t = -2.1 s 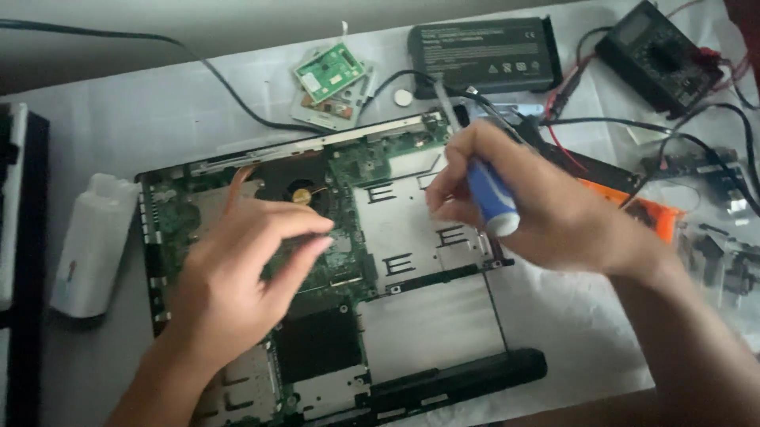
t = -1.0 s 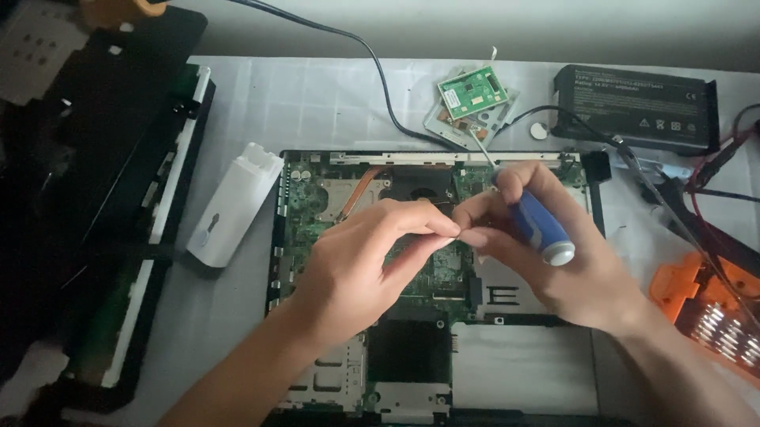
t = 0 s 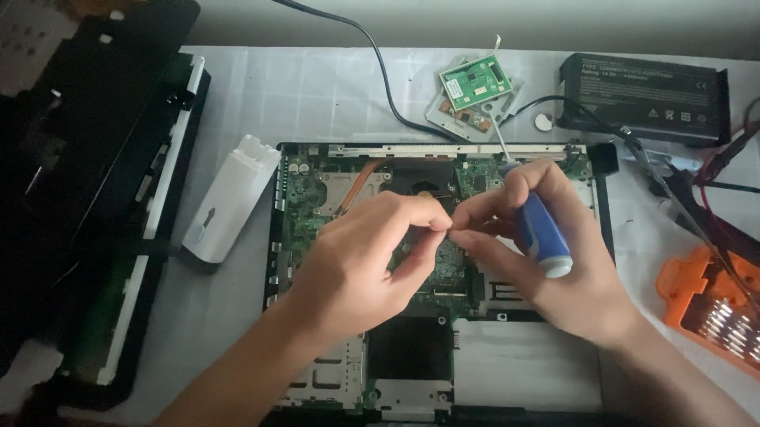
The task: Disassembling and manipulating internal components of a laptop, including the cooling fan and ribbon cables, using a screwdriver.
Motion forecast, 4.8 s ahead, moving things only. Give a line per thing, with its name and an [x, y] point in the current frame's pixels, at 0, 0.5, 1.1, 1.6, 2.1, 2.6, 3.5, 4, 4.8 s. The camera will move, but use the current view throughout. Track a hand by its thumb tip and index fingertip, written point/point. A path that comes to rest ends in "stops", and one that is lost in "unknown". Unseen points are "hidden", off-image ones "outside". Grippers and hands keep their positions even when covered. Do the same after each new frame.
blue-handled screwdriver: [524, 199] [528, 199] [512, 205] [505, 211] [505, 211] [540, 217] [392, 102] [395, 100] [399, 115]
left hand: [435, 229]/[442, 231] [437, 231]/[440, 238] [367, 193]/[375, 183] [364, 192]/[382, 183] [356, 189]/[384, 194] [345, 180]/[376, 189] [380, 167]/[387, 166] [378, 173]/[387, 145] [390, 175]/[381, 172]
right hand: [467, 240]/[514, 211] [466, 242]/[512, 219] [456, 243]/[497, 224] [453, 255]/[494, 238] [456, 250]/[488, 239] [502, 232]/[500, 207] [377, 147]/[363, 128] [377, 139]/[360, 133] [371, 166]/[377, 150]

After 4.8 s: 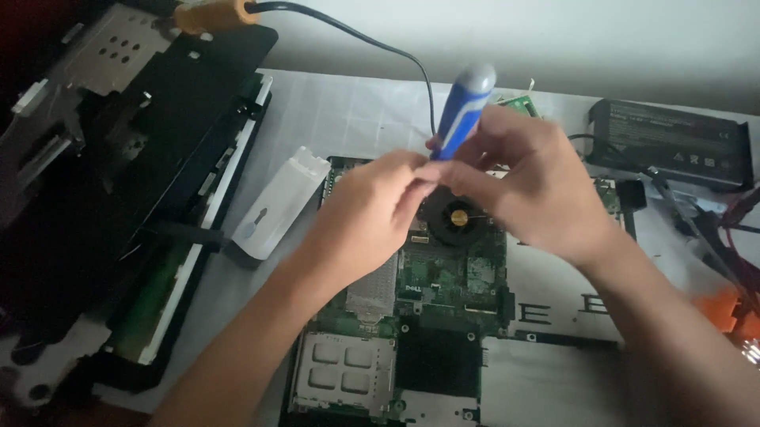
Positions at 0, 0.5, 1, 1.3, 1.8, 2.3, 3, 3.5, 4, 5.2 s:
blue-handled screwdriver: [452, 134] [454, 135] [475, 128] [461, 128] [456, 141] [462, 147] [457, 124] [527, 105] [686, 116] [583, 138]
left hand: [436, 189]/[426, 185] [440, 183]/[446, 170] [466, 176]/[467, 141] [473, 179]/[462, 132] [470, 167]/[467, 136] [463, 171]/[458, 131] [467, 164]/[466, 151] [547, 298]/[535, 284] [605, 296]/[650, 308] [460, 144]/[442, 145]
right hand: [426, 175]/[432, 162] [431, 163]/[449, 86] [450, 140]/[454, 90] [462, 145]/[468, 92] [454, 152]/[449, 101] [460, 157]/[455, 118] [455, 138]/[450, 77] [541, 78]/[566, 40] [704, 9]/[719, 34] [508, 146]/[492, 108]

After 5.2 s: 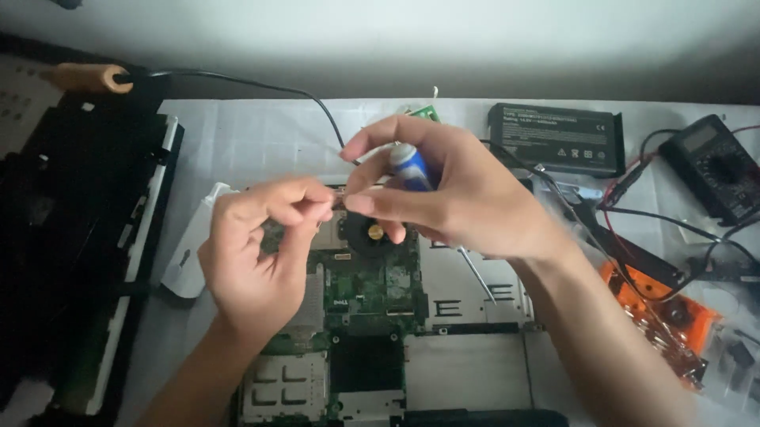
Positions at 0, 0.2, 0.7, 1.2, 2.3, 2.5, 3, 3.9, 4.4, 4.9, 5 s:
blue-handled screwdriver: [424, 190] [408, 194] [399, 196] [396, 192] [435, 170] [436, 168] [431, 168] stops
left hand: [322, 204]/[296, 215] [314, 207]/[290, 216] [311, 205]/[302, 208] [315, 203]/[301, 198] [318, 230]/[339, 220] [324, 236]/[344, 224] [330, 229]/[348, 227] [319, 239]/[346, 228] [329, 243]/[339, 225] [319, 242]/[345, 226] [322, 243]/[346, 226]
right hand: [356, 208]/[348, 166] [341, 206]/[332, 167] [335, 205]/[334, 169] [337, 205]/[340, 165] [409, 92]/[404, 105] [409, 89]/[407, 104] [407, 89]/[402, 96] [403, 90]/[397, 100] [404, 91]/[398, 102] [411, 87]/[408, 112] [415, 85]/[409, 110]

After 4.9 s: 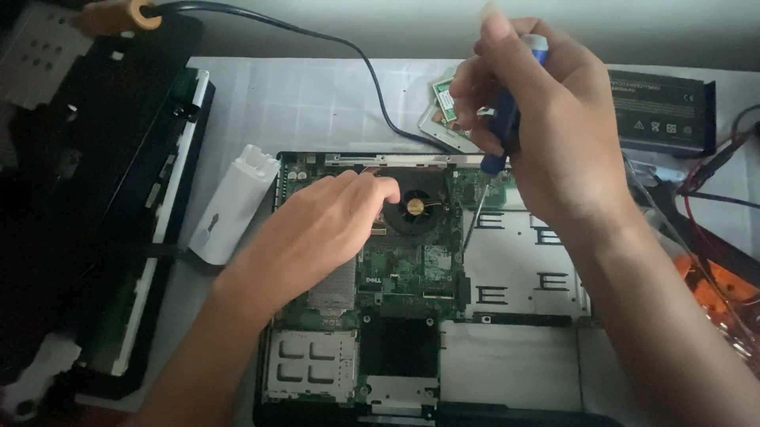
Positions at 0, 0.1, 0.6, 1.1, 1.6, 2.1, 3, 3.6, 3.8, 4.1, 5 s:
blue-handled screwdriver: [500, 135] [500, 135] [472, 119] [423, 139] [406, 149] [404, 152] [385, 164] [378, 159] [361, 153] [363, 161] [375, 159]
left hand: [357, 219]/[387, 202] [360, 220]/[388, 202] [369, 208]/[373, 204] [393, 207]/[394, 179] [383, 196]/[388, 185] [385, 197]/[390, 186] [391, 217]/[377, 145] [382, 187]/[386, 156] [369, 169]/[370, 145] [381, 185]/[366, 149] [386, 188]/[391, 151]
right hand: [493, 30]/[481, 65] [501, 26]/[483, 63] [508, 44]/[500, 53] [419, 102]/[439, 79] [390, 130]/[411, 85] [387, 135]/[407, 87] [363, 199]/[374, 131] [363, 175]/[346, 125] [343, 181]/[317, 107] [341, 190]/[330, 121] [379, 164]/[323, 93]

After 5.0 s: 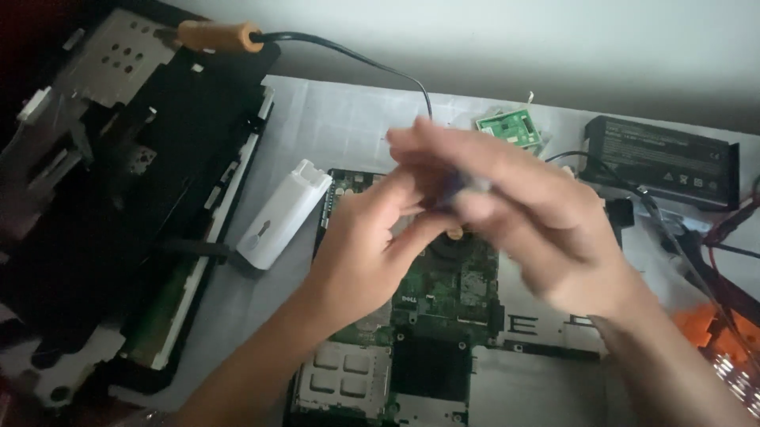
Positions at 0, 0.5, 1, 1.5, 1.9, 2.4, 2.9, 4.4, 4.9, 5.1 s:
blue-handled screwdriver: [452, 190] [436, 183] [438, 193] [433, 178] [430, 179] [691, 240] [629, 248] [601, 228] stops
left hand: [454, 216]/[457, 183] [441, 208]/[430, 222] [443, 223]/[438, 228] [450, 210]/[467, 210] [452, 222]/[448, 217] [459, 261]/[466, 212] [457, 256]/[458, 232] [425, 223]/[441, 224] [421, 217]/[445, 215] [406, 215]/[418, 213]
right hand: [466, 196]/[426, 130] [424, 203]/[412, 150] [417, 209]/[427, 168] [421, 201]/[431, 156] [413, 179]/[445, 138] outside [705, 212]/[693, 205] [682, 216]/[693, 219] [686, 216]/[695, 219] [691, 214]/[695, 218]

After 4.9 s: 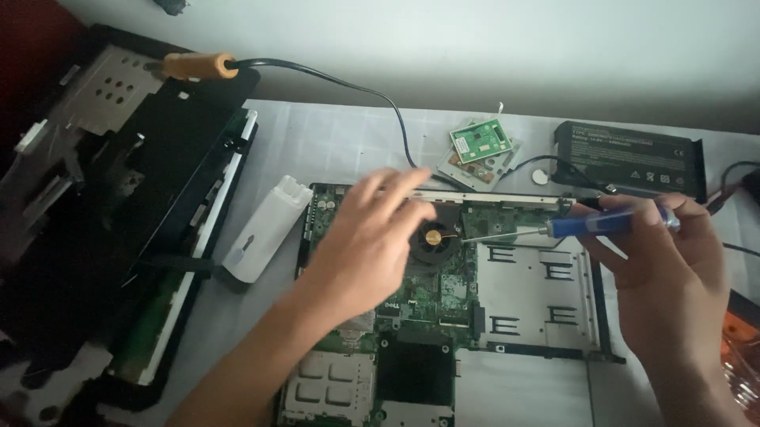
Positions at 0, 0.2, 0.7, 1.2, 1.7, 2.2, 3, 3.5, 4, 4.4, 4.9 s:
left hand: [399, 222]/[421, 218] [384, 221]/[396, 218] [399, 250]/[399, 215] [396, 250]/[396, 220] [395, 260]/[394, 251] [402, 259]/[400, 234] [394, 246]/[396, 219] [387, 255]/[398, 220] [401, 250]/[414, 219] [399, 255]/[410, 219] [373, 252]/[378, 211]
right hand: [648, 208]/[657, 209] [652, 206]/[657, 209] [650, 204]/[652, 211] [656, 204]/[659, 210] [656, 203]/[653, 208] [652, 205]/[651, 208] [654, 203]/[652, 210] [661, 196]/[660, 204] [665, 203]/[661, 210] stops

